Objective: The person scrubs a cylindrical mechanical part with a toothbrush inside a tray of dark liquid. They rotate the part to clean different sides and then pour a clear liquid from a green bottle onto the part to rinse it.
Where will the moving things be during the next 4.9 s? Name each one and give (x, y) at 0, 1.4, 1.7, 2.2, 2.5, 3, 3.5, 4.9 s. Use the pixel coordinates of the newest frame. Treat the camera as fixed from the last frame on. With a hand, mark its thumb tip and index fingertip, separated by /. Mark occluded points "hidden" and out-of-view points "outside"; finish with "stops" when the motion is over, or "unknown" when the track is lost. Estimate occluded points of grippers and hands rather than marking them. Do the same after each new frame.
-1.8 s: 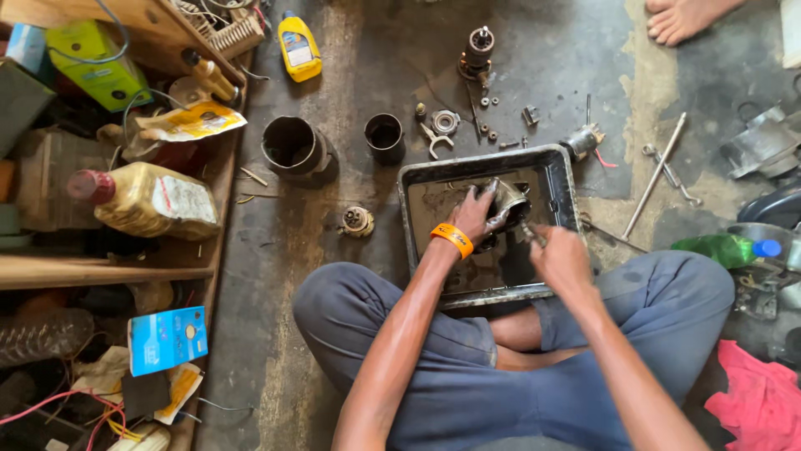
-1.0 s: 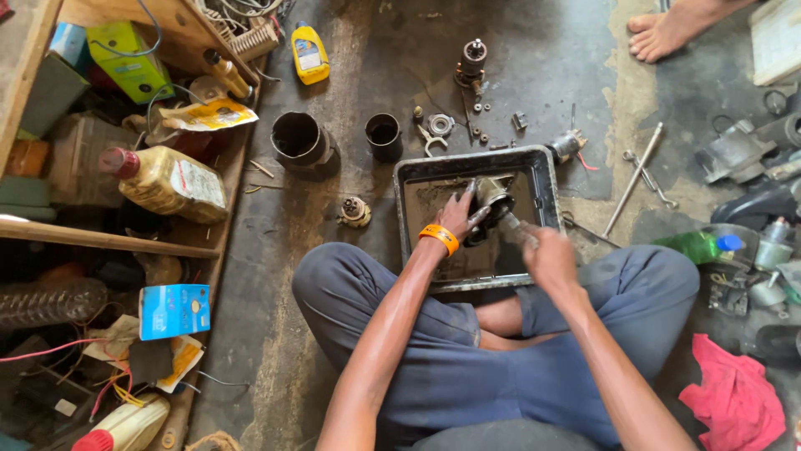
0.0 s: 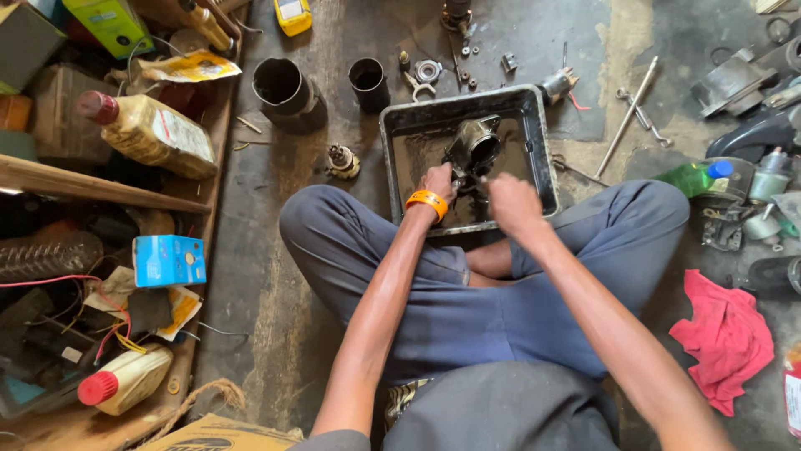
cylindrical metal motor housing: (472, 150) (466, 152) (466, 147) (465, 149) (468, 151) (461, 146) (459, 152) (447, 162)
white toothbrush: (488, 187) (488, 202) (478, 190) (478, 184) (476, 183) (477, 198) (476, 200) (494, 186)
left hand: (454, 182)/(448, 175) (457, 192)/(449, 181) (458, 191)/(449, 182) (460, 190)/(450, 181) (458, 191)/(450, 180) (455, 191)/(447, 180) (455, 194)/(447, 182) (445, 164)/(426, 140)
right hand: (493, 186)/(498, 192) (494, 205)/(489, 199) (484, 200)/(483, 196) (488, 191)/(488, 194) (485, 189)/(487, 189) (477, 193)/(470, 188) (480, 196)/(475, 200) (508, 190)/(495, 188)

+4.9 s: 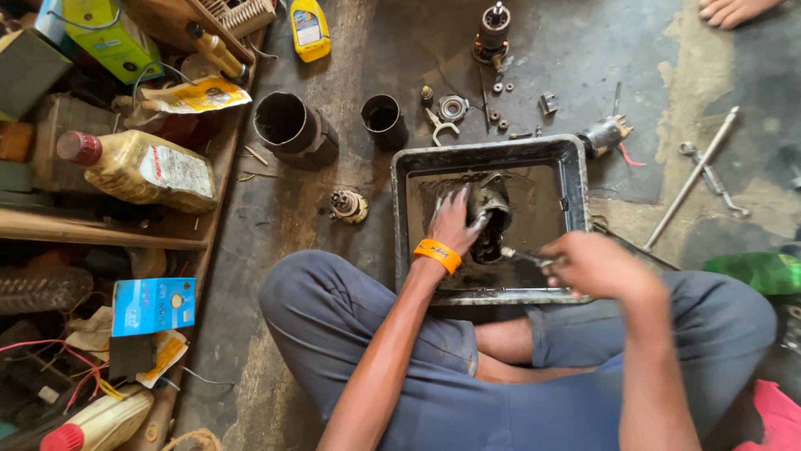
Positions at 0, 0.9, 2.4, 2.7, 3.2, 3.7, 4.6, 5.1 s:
cylindrical metal motor housing: (487, 213) (461, 217) (492, 235) (486, 228) (487, 221) (487, 224) (494, 222) (495, 220)
white toothbrush: (541, 261) (554, 292) (545, 262) (562, 231) (531, 224) (536, 245) stops
left hand: (484, 216)/(465, 183) (443, 196)/(439, 195) (486, 212)/(458, 184) (493, 224)/(440, 191) (504, 241)/(463, 187) (503, 235)/(457, 186) (504, 217)/(447, 192) (512, 248)/(470, 173)
right hand: (557, 272)/(542, 262) (558, 283)/(552, 271) (554, 269)/(548, 246) (565, 240)/(557, 224) (541, 248)/(529, 240) (541, 262)/(533, 247) (550, 250)/(542, 240) (548, 256)/(538, 246)

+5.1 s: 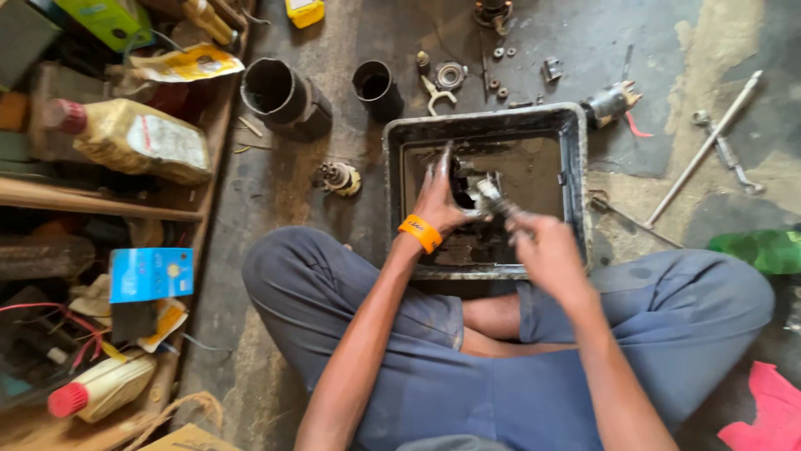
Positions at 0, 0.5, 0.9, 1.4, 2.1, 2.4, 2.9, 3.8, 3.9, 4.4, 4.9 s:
cylindrical metal motor housing: (471, 193) (473, 194) (474, 192) (485, 175) (484, 173) (489, 175) (489, 184) (500, 195) (500, 192) (501, 203) (507, 206)
white toothbrush: (511, 214) (507, 217) (509, 224) (537, 237) (532, 206) (545, 203) (545, 218) (549, 248) (577, 228) (542, 230) (547, 238)
left hand: (488, 222)/(447, 143) (487, 217)/(464, 163) (490, 216)/(461, 166) (482, 211)/(464, 161) (473, 211)/(462, 153) (468, 210)/(466, 158) (462, 215)/(477, 166) (495, 204)/(493, 154) (497, 204)/(494, 156) (492, 194)/(508, 162) (489, 208)/(512, 172)
right hand: (520, 231)/(512, 220) (512, 233)/(505, 219) (529, 234)/(518, 221) (544, 245)/(541, 230) (538, 215)/(538, 213) (545, 211)/(547, 208) (546, 230)/(542, 220) (563, 257)/(556, 245) (582, 244)/(578, 231) (541, 235)/(539, 230) (547, 247)/(541, 238)

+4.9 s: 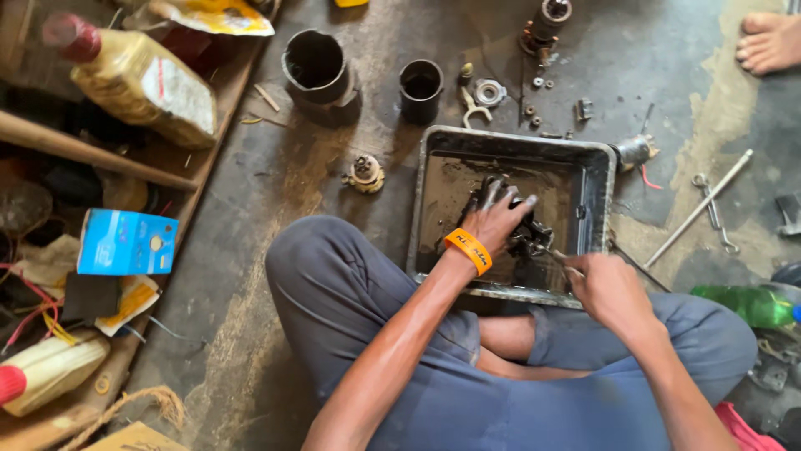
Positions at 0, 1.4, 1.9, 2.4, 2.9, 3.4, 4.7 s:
cylindrical metal motor housing: (519, 229) (519, 222) (524, 226) (517, 217) (520, 216) (519, 212) (529, 207)
white toothbrush: (566, 264) (554, 251) (570, 262) (562, 260) (582, 236) (578, 256) (563, 255)
left hand: (500, 229)/(530, 198) (508, 227)/(533, 188) (513, 218)/(538, 196) (508, 228)/(527, 189) (513, 230)/(517, 184) (510, 224)/(511, 177) (530, 234)/(504, 177)
right hand: (567, 272)/(557, 263) (562, 257)/(552, 245) (576, 268)/(566, 256) (578, 269)/(568, 261) (588, 257)/(578, 243) (591, 263)/(581, 251) (560, 261)/(555, 248)

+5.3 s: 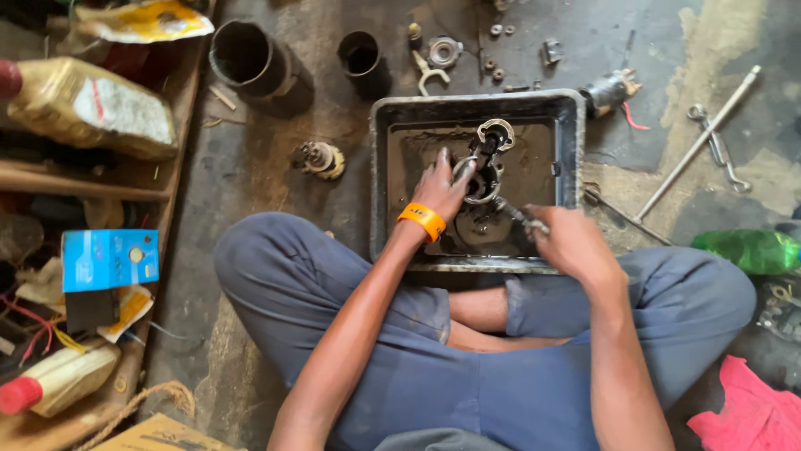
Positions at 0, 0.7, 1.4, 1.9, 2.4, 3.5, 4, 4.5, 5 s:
cylindrical metal motor housing: (483, 163) (480, 158) (491, 172) (489, 175) (485, 168) (497, 176) (453, 142) (462, 149) (475, 157)
white toothbrush: (527, 222) (551, 201) (493, 218) (487, 227) (517, 215) (506, 216) (512, 205) (503, 231) (540, 240)
left hand: (474, 166)/(441, 145) (478, 164)/(464, 147) (487, 187)/(482, 166) (486, 186)/(480, 164) (482, 181)/(479, 162) (493, 191)/(488, 168) (440, 141)/(434, 134) (448, 149)/(435, 131) (462, 158)/(455, 142)
right hand: (530, 231)/(526, 211) (556, 227)/(542, 202) (491, 223)/(488, 214) (498, 235)/(495, 224) (524, 246)/(513, 242) (501, 229)/(494, 215) (526, 223)/(514, 213) (519, 246)/(526, 234) (550, 255)/(561, 245)

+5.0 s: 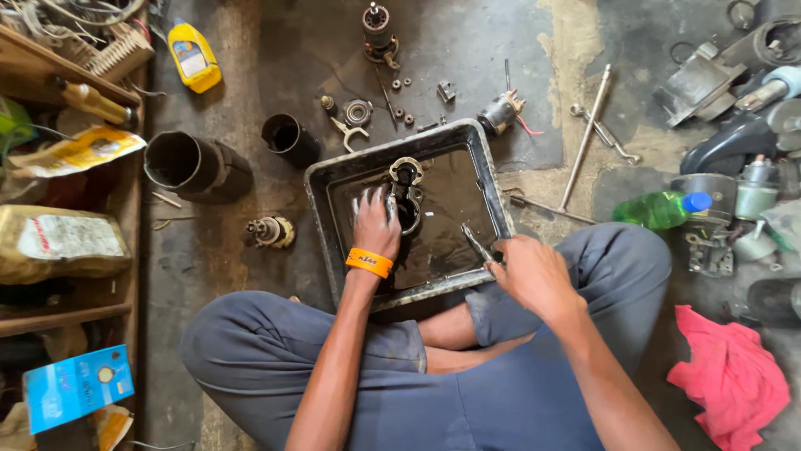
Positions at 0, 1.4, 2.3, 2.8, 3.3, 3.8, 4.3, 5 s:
cylindrical metal motor housing: (403, 197) (412, 195) (405, 196) (400, 209) (409, 208) stops
white toothbrush: (484, 254) (502, 271) stops
green bottle with blue cap: (658, 209) (717, 310) (758, 333) (623, 129) (495, 137) (517, 170) (534, 175) (537, 168)
left hand: (390, 201)/(382, 188) (408, 203)/(390, 187) (423, 232)/(384, 186) (365, 202)/(383, 197) (381, 192)/(408, 194) (395, 200)/(409, 200) (408, 204)/(410, 197) (416, 209)/(410, 203)
right hand: (489, 266)/(497, 254) (711, 325)/(732, 305) (742, 310)/(703, 314) (629, 138)/(609, 135) (460, 153)/(469, 118) (471, 189)/(477, 168) (494, 193)/(499, 177) (509, 188)/(507, 174)

